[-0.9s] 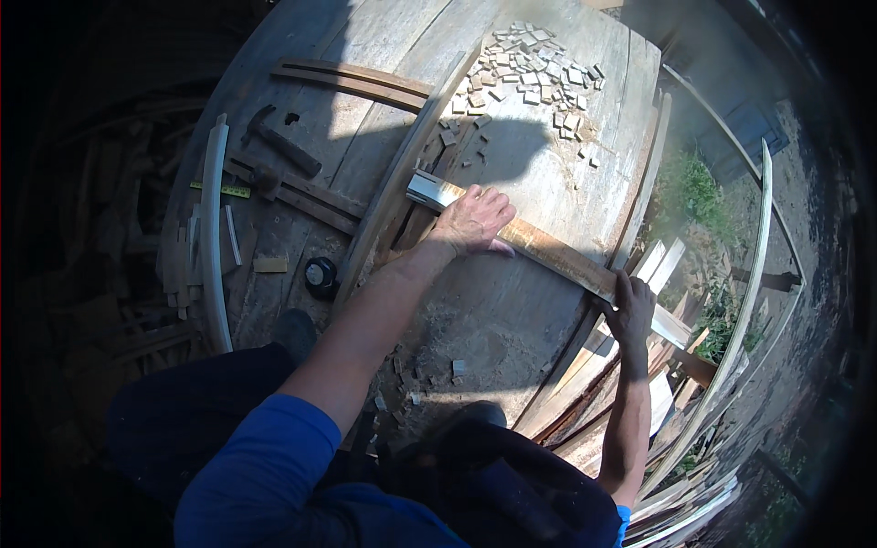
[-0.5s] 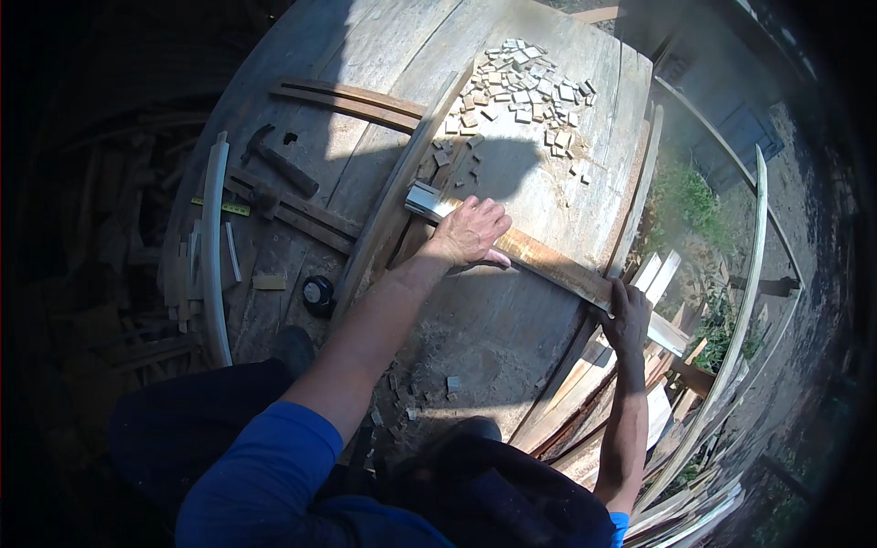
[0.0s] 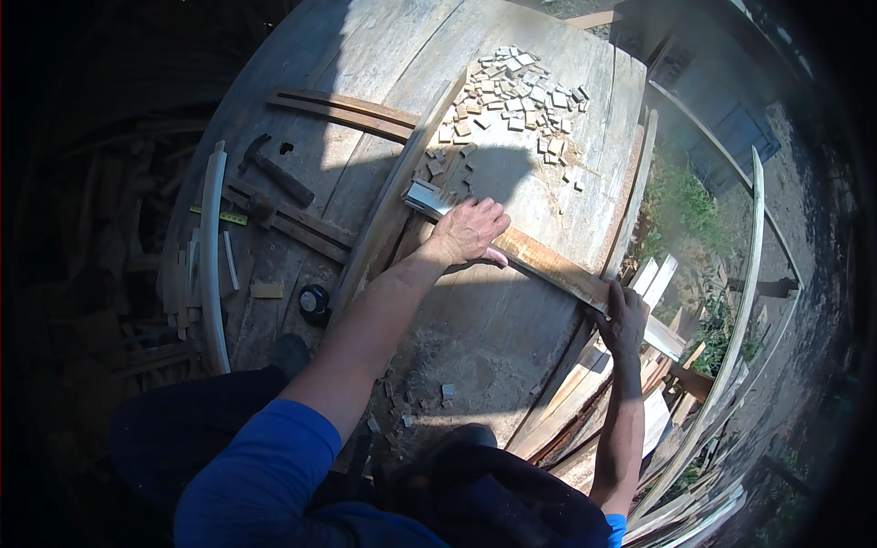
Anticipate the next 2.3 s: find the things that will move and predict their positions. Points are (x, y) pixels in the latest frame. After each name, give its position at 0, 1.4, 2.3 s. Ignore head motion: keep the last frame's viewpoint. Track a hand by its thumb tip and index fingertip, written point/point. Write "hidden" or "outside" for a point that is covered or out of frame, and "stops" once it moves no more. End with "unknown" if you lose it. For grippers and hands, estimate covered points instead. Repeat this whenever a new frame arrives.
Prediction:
bundle of wooden slats: (547, 264) (528, 302) (540, 275)
left hand: (506, 266)/(497, 222) (487, 308)/(480, 266) (499, 274)/(494, 234)
right hand: (590, 312)/(610, 280) (580, 352)/(600, 321) (588, 325)/(610, 303)

